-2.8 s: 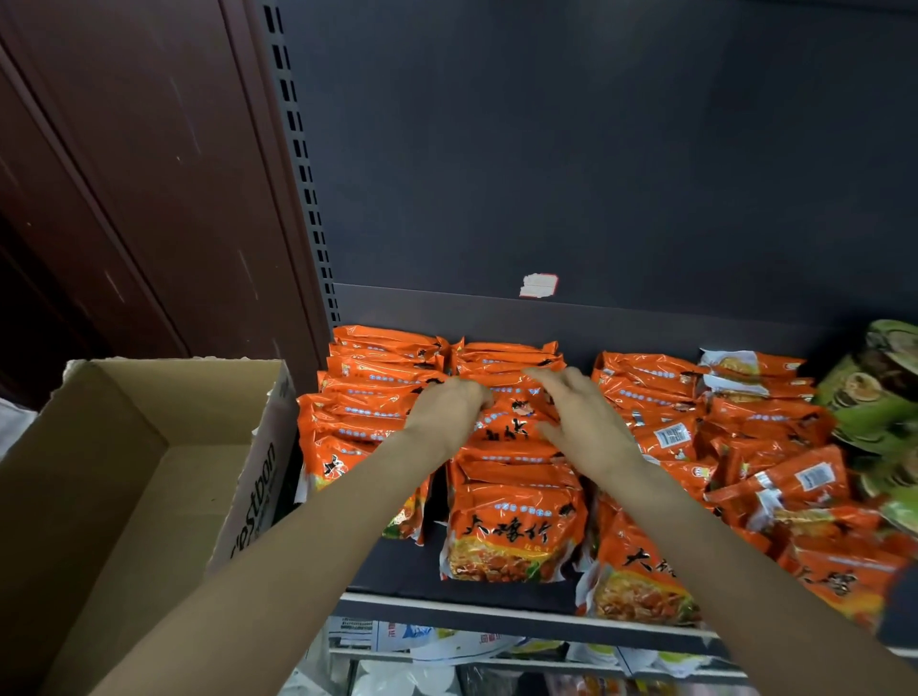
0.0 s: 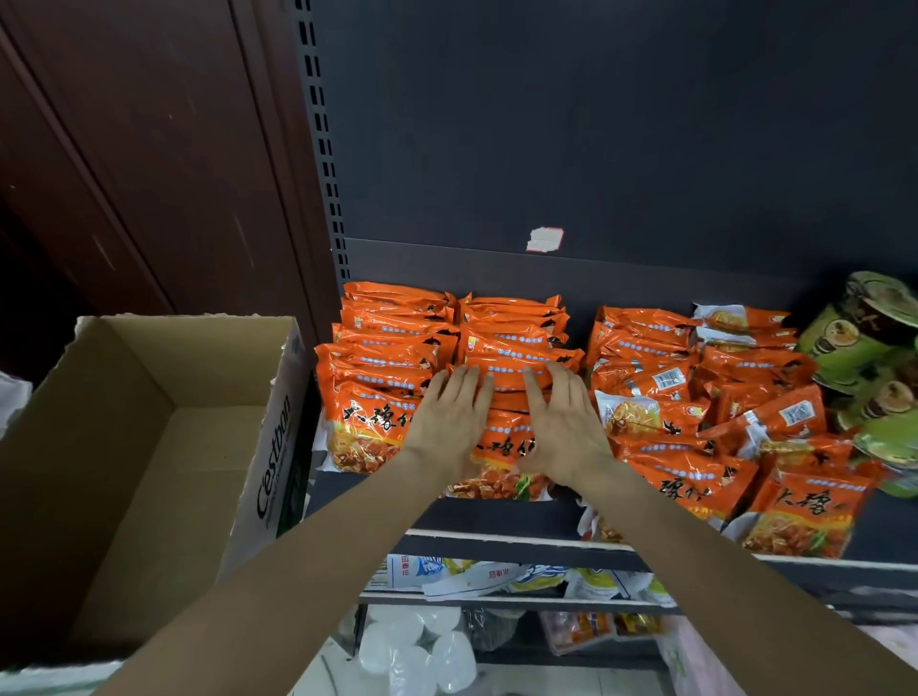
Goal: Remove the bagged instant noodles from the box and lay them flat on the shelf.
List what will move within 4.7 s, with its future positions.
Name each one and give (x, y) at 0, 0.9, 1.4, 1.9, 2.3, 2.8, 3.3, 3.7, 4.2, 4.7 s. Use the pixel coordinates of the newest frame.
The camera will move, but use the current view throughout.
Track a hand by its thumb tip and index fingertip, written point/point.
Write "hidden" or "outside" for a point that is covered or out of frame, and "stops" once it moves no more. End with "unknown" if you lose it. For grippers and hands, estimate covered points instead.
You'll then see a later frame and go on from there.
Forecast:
orange noodle packet: (499, 459) (514, 457) (528, 455) stops
orange noodle packet: (505, 403) (524, 402) (482, 391) (482, 391) (482, 391) (482, 391) hidden hidden hidden hidden
orange noodle packet: (509, 380) (524, 380) (485, 375) stops
orange noodle packet: (643, 349) (643, 349) (643, 349) (646, 343) (623, 341) (626, 345) (623, 335) (630, 339) (636, 345) (643, 344)
orange noodle packet: (645, 321) (645, 321) (645, 321) (645, 321) (627, 315) (635, 314) (643, 311) (659, 311) stops
left hand: (489, 459)/(489, 366) (513, 458)/(512, 350) (609, 345)/(607, 326) (610, 343)/(636, 310) (576, 338)/(603, 314) (585, 336)/(602, 341) (593, 319)/(606, 301) (595, 338)/(609, 316) (598, 337)/(603, 329) (635, 339)/(631, 312)
right hand: (505, 455)/(530, 358) (524, 416)/(549, 340) (664, 371)/(665, 345) (674, 347)/(669, 306) (648, 340)/(635, 310) (648, 346)/(643, 305) (650, 338)/(646, 329) (660, 348)/(650, 317) (670, 363)/(649, 319) (663, 358)/(647, 345)

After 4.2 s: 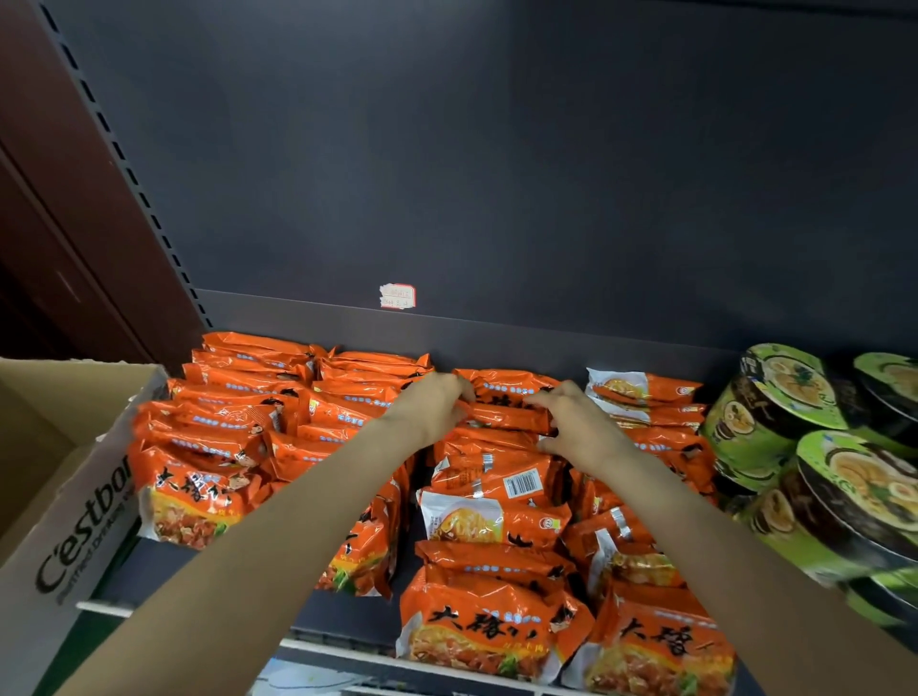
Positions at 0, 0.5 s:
left hand: (458, 406)/(472, 395) (488, 412)/(495, 379)
right hand: (536, 441)/(522, 387) (528, 434)/(519, 416)

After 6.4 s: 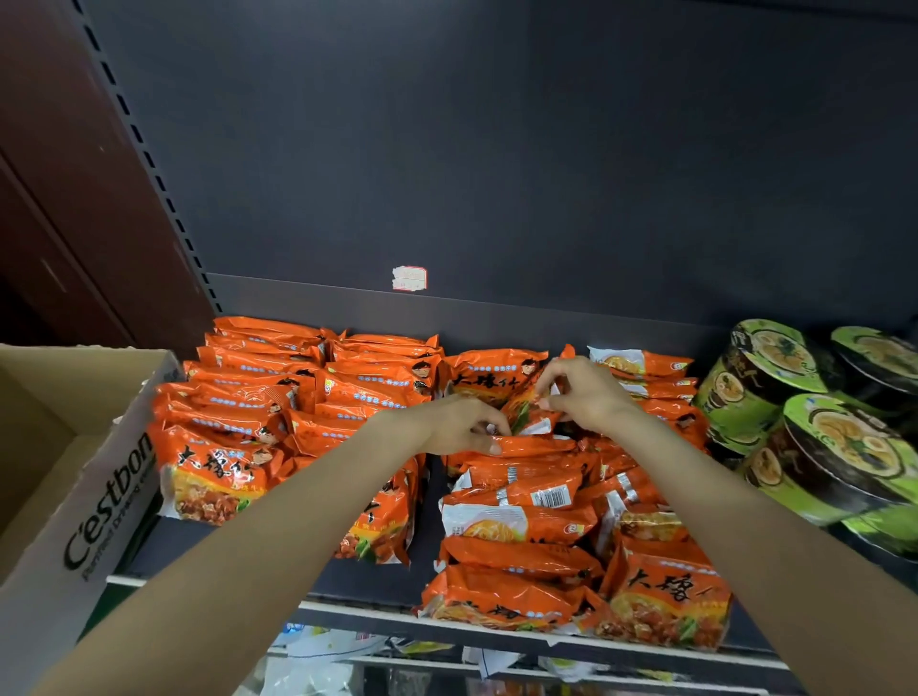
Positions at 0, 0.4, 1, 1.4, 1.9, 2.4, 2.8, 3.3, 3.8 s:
orange noodle packet: hidden (524, 439) (505, 432) (505, 432) (505, 432) (505, 432) (501, 423) (503, 426) (493, 423)
orange noodle packet: (535, 406) (528, 399) (497, 391) (501, 393) (495, 393) (495, 384) stops
right hand: (541, 399)/(537, 391) (560, 404)/(524, 393) (514, 404)/(505, 361) (530, 380)/(536, 358) (528, 381)/(531, 365) (534, 395)/(531, 362) (536, 438)/(521, 404) (528, 399)/(523, 381) (529, 418)/(518, 376)

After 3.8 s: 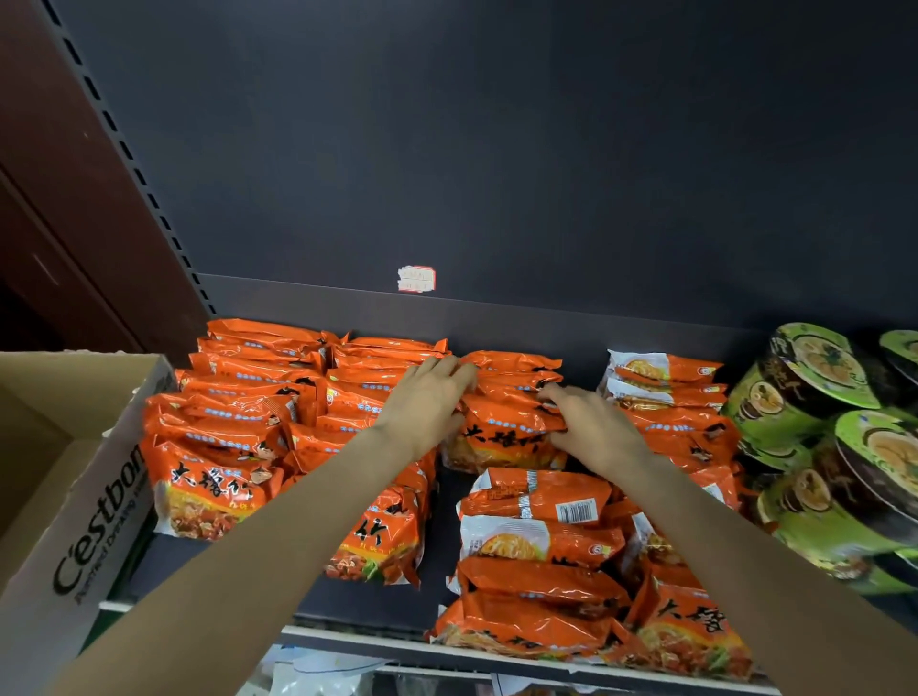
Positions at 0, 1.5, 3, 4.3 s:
orange noodle packet with barcode: (536, 505) (531, 478) (512, 517) (514, 488)
orange noodle packet: (534, 481) (523, 462) (466, 565) (449, 542)
left hand: (460, 409)/(475, 373) (484, 472)/(496, 434) (495, 546)/(487, 493) (483, 463)/(494, 404)
right hand: (546, 430)/(534, 384) (558, 479)/(548, 435) (540, 483)/(567, 492) (561, 516)/(520, 415)

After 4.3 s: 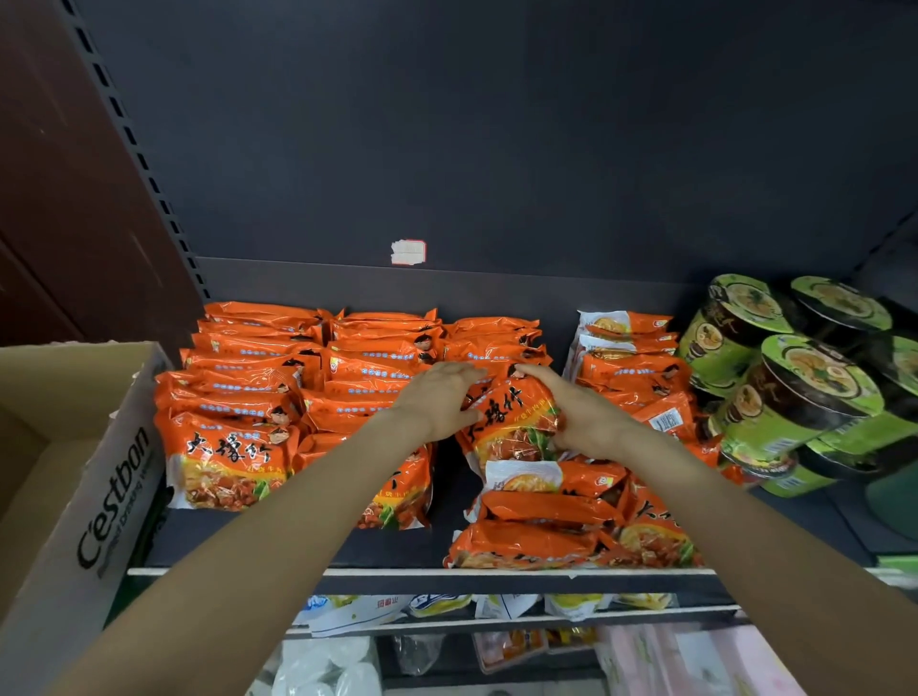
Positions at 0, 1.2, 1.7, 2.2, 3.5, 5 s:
orange and white noodle packet: (552, 478) (552, 478) (552, 478) (552, 478) (552, 478) (540, 436)
orange noodle packet with barcode: (512, 423) (518, 418) (512, 396) (514, 388) (532, 389) (506, 407)
left hand: (482, 408)/(487, 359) (473, 395)/(486, 353) (484, 405)/(488, 373) (491, 397)/(486, 377) (512, 393)/(531, 360) (498, 426)/(497, 402)
right hand: (553, 445)/(512, 362) (549, 437)/(511, 386) (534, 416)/(504, 351) (526, 415)/(513, 381) (541, 403)/(539, 341) (559, 426)/(554, 390)

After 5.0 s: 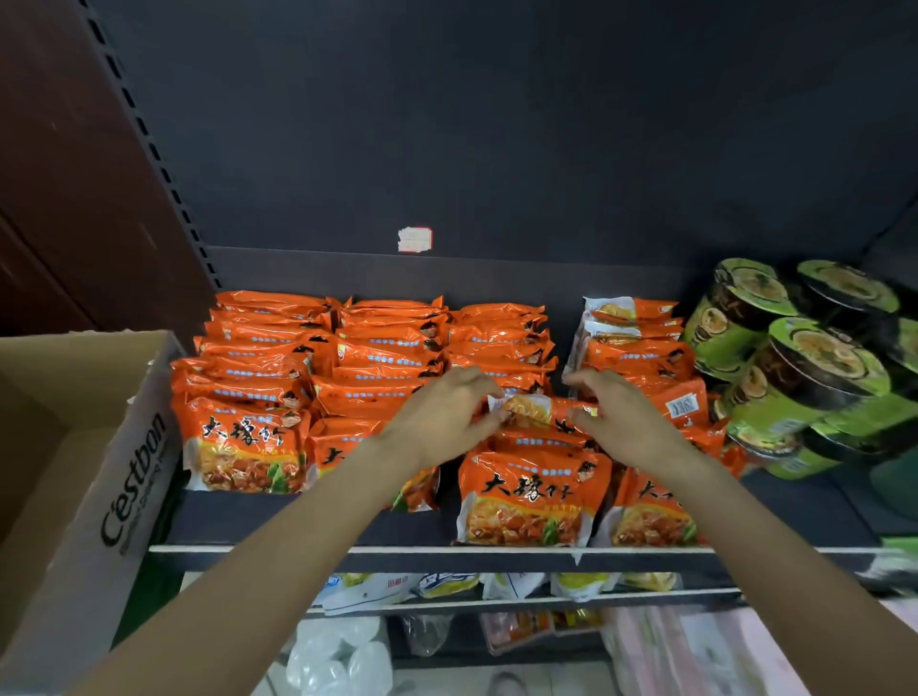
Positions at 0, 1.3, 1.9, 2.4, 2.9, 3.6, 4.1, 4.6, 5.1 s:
orange noodle packet: (531, 498) (531, 498) (527, 499) (519, 494) (494, 472) (492, 467) (496, 477) stops
orange noodle packet: (542, 443) (534, 453) (527, 437) (514, 433) (504, 415) (502, 410) (502, 425) stops
orange and white noodle packet: (545, 413) (515, 415) (527, 415) (519, 409) (505, 395) (503, 393) (509, 398) stops
left hand: (504, 408)/(503, 386) (497, 476)/(496, 407) (504, 476)/(498, 387) (488, 465)/(480, 397) (468, 491)/(482, 385) (470, 493)/(481, 384) (487, 373)/(485, 330) (504, 357)/(490, 308) (542, 328)/(540, 311)
right hand: (564, 409)/(559, 374) (529, 391)/(524, 386) (541, 475)/(545, 395) (543, 492)/(546, 412) (518, 461)/(530, 405) (524, 473)/(533, 386) (513, 384)/(554, 343) (505, 358)/(528, 302) (571, 345)/(571, 312)

